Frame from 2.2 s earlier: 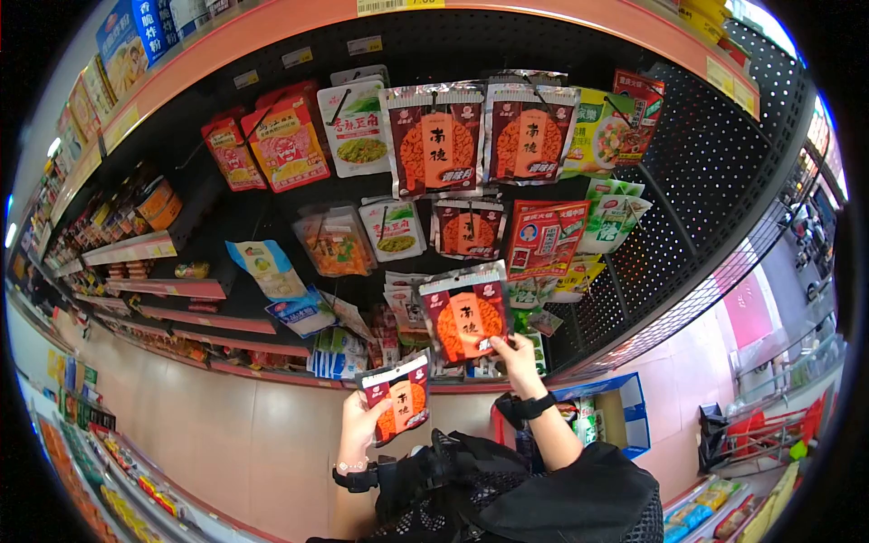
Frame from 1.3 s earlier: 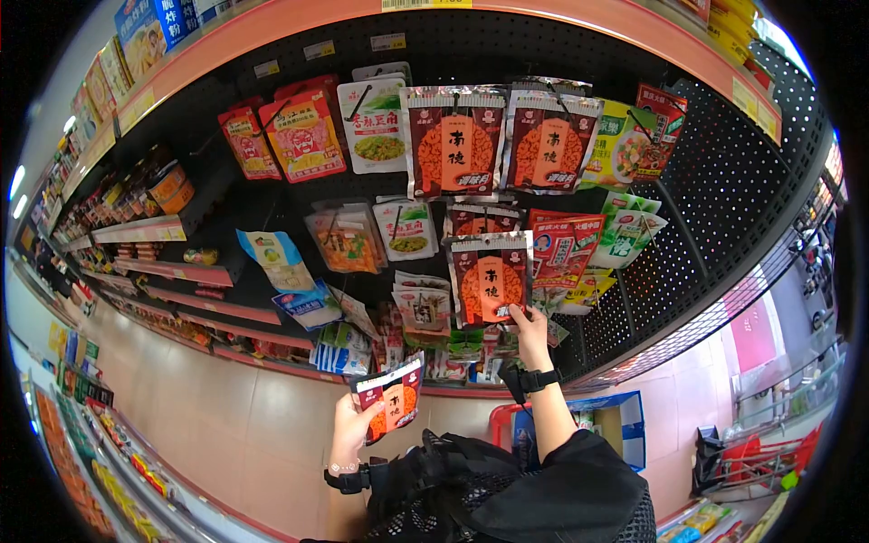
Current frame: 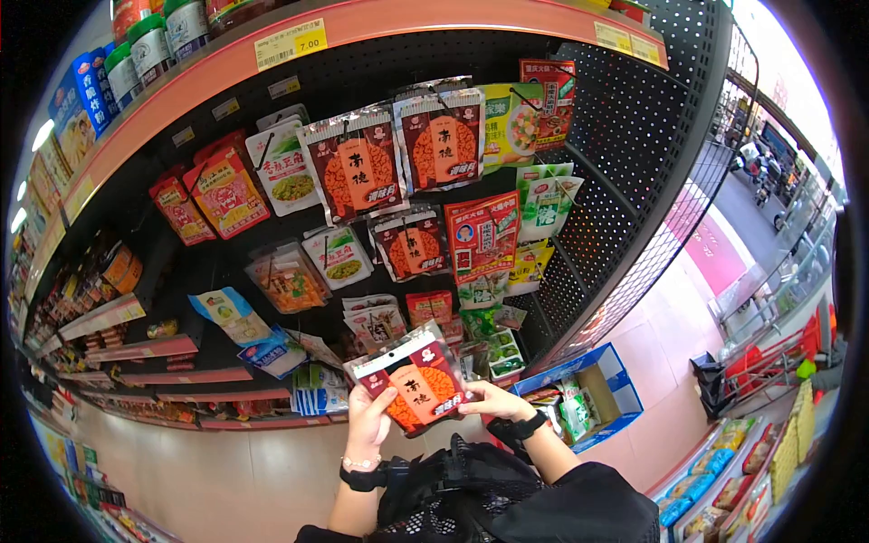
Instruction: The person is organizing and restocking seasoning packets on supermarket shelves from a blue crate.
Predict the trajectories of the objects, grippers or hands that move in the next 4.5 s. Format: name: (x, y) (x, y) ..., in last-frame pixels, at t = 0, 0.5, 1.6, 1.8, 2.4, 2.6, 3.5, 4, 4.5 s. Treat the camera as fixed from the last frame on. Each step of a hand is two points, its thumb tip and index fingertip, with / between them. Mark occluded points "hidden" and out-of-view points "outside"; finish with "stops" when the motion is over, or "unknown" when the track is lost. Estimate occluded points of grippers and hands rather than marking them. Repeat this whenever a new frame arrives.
dark red seasoning packet: (413, 381) (460, 369) (475, 178) (468, 179) (466, 181) (463, 177) (447, 152) (444, 146) (444, 146)
left hand: (398, 383)/(393, 367) (432, 390)/(431, 370) (373, 403)/(377, 396) (377, 402)/(380, 395) (372, 399)/(375, 392) (373, 397)/(377, 390) (355, 368)/(360, 362) (406, 359)/(411, 354) (497, 389)/(499, 386)
right hand: (462, 408)/(453, 400) (499, 394)/(488, 387) (515, 212)/(504, 207) (513, 209)/(501, 205) (510, 208)/(498, 204) (507, 203)/(496, 201) (472, 187)/(468, 187) (541, 307)/(534, 306) (576, 439)/(581, 435)

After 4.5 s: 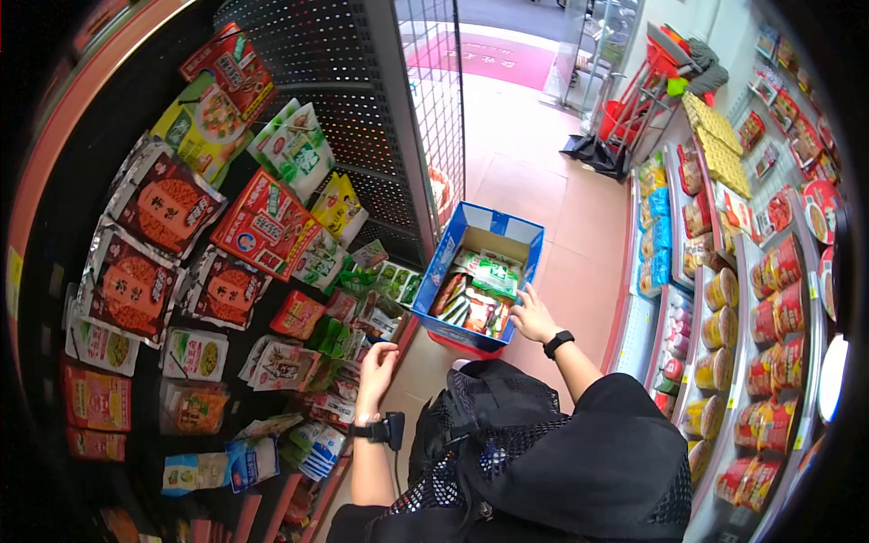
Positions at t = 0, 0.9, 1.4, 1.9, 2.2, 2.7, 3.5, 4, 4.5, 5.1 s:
dark red seasoning packet: hidden hidden hidden hidden (474, 315) (457, 263) (323, 416) (265, 451) (165, 349) (140, 328)
blue cardboard crate: (482, 276) (482, 269) (485, 271) (485, 274) (488, 274) (493, 293) (485, 273) stops
left hand: (394, 349)/(395, 343) (437, 336)/(425, 299) (432, 337)/(423, 300) (435, 338)/(422, 305) (432, 342)/(422, 309) (431, 323)/(426, 308) (340, 460)/(337, 451) (290, 486)/(278, 474) (181, 408)/(174, 399) (144, 372)/(143, 363)
right hand: (512, 315)/(514, 306) (485, 251)/(478, 249) (477, 285)/(479, 285) (476, 306)/(486, 310) (465, 295)/(467, 297) (495, 272)/(486, 260) (374, 426)/(376, 422) (312, 459)/(303, 451) (200, 359)/(190, 347) (171, 320)/(161, 305)

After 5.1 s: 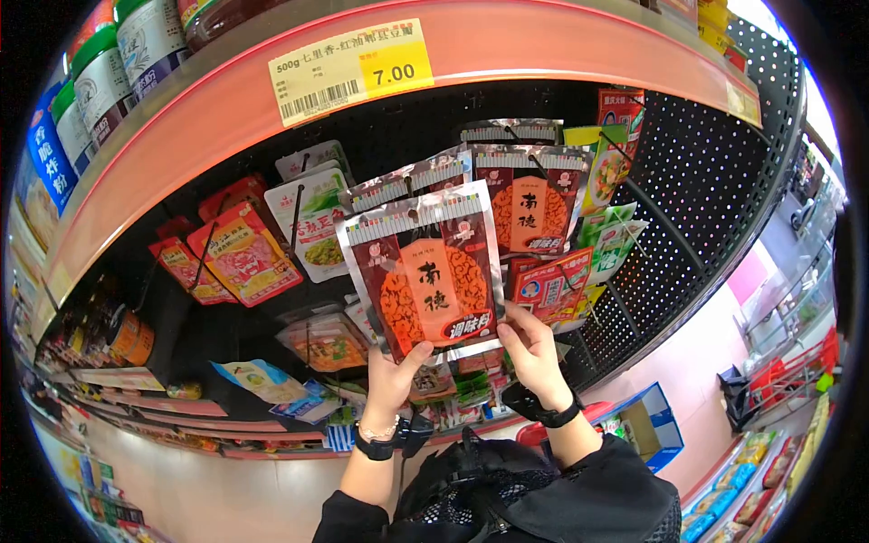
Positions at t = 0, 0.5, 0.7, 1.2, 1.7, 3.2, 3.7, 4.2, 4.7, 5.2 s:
dark red seasoning packet: (426, 276) (425, 239) stops
blue cardboard crate: (633, 434) (633, 434) (633, 434) (613, 447) (609, 440) stops
white and green bean packet: hidden hidden hidden hidden hidden hidden hidden hidden (666, 431) (696, 425)
left hand: (428, 337)/(425, 322) (424, 313)/(428, 304) (451, 362)/(459, 359) (481, 450)/(488, 450) (497, 488)/(502, 487) (630, 464)/(624, 461) (617, 448)/(610, 438) (603, 442)/(599, 440) (656, 436)/(649, 436) (687, 464)/(692, 454)
right hand: (502, 324)/(497, 297) (512, 334)/(512, 308) (553, 369)/(544, 366) (573, 451)/(581, 436) (572, 508)/(598, 492) (664, 461)/(664, 462) (665, 454)/(665, 453) (665, 450)/(663, 450) (663, 460)/(661, 460) (718, 445)/(705, 429)

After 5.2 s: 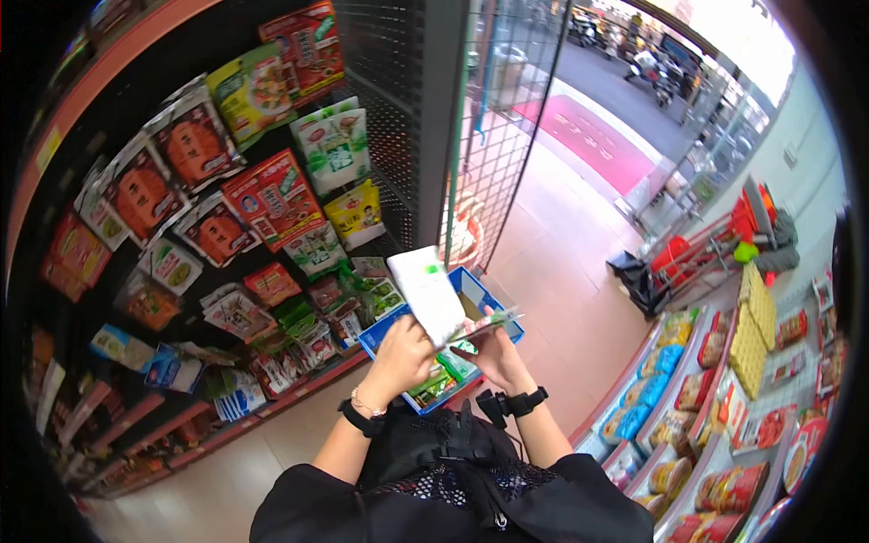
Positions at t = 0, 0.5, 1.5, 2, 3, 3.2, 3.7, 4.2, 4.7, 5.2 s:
white and green bean packet: (428, 295) (463, 357) (418, 346) (424, 376) (240, 482) (220, 488) (190, 452) (143, 329) (142, 308) (135, 278)
white and green bean packet: hidden hidden hidden hidden (232, 452) (209, 468) (196, 468) (167, 403) (165, 384) (157, 367)
left hand: (437, 350)/(441, 336) (469, 406)/(451, 370) (422, 363)/(408, 333) (409, 378)/(406, 355) (229, 482)/(215, 462) (207, 491)/(195, 475) (180, 475)/(173, 466) (147, 406)/(143, 399) (145, 382)/(141, 375) (136, 364)/(133, 357)
right hand: (501, 321)/(482, 303) (499, 337)/(454, 328) (444, 355)/(447, 329) (449, 383)/(446, 355) (250, 472)/(247, 460) (225, 480)/(223, 470) (193, 443)/(192, 430) (148, 321)/(149, 309) (147, 302)/(149, 292) (143, 273)/(147, 261)

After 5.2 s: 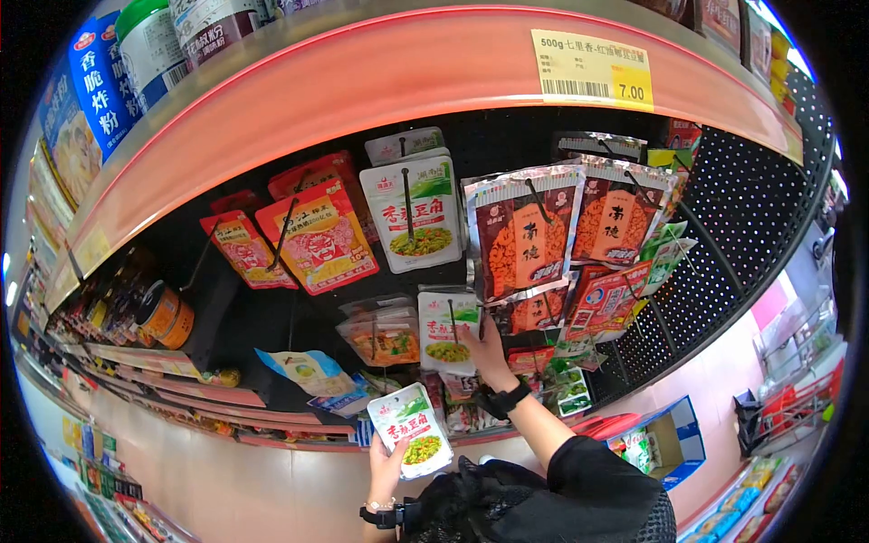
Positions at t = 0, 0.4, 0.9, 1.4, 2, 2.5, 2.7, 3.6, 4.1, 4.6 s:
white and green bean packet: (410, 430) (420, 414) (441, 395) (442, 291) (427, 297) (444, 294) (443, 297) (424, 223) stops
white and green bean packet: hidden (381, 405) (387, 408) (376, 413) (370, 431) (363, 442) (371, 438) (406, 421) (459, 415) (447, 361)
left hand: (406, 434)/(394, 420) (412, 425)/(392, 405) (399, 421)/(385, 398) (369, 424)/(352, 406) (360, 440)/(343, 422) (353, 452)/(336, 436) unknown
right hand: (462, 329)/(468, 314) (437, 422)/(434, 404) (463, 390)/(462, 387) (460, 303)/(454, 292) (440, 309)/(439, 297) (448, 314)/(450, 300) (452, 315)/(454, 303) (455, 410)/(454, 392) (482, 425)/(485, 419) (499, 427)/(496, 424)

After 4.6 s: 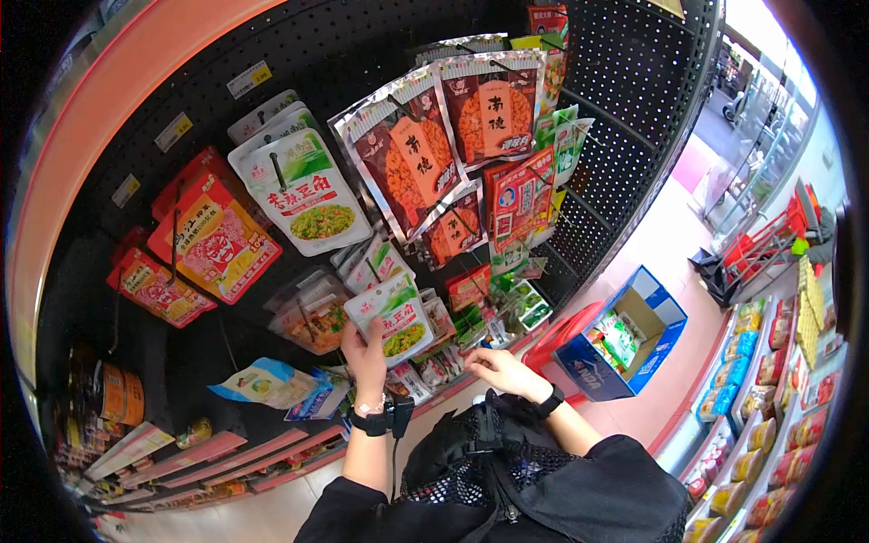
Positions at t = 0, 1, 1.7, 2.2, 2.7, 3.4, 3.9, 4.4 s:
blue cardboard crate: (622, 337) (627, 335) (641, 332) (673, 300) (660, 291) (655, 294) stops
white and green bean packet: (390, 320) (390, 279) stops
left hand: (379, 317)/(374, 309) (419, 363)/(418, 356) (456, 377)/(458, 376) (616, 340)/(614, 307) (612, 340)/(617, 309) unknown
right hand: (472, 365)/(468, 363) (607, 389)/(634, 369) (638, 374)/(635, 373) (651, 305)/(645, 303) (630, 303)/(619, 308) (625, 299)/(623, 302) (638, 307)/(632, 299) (649, 317)/(643, 308)

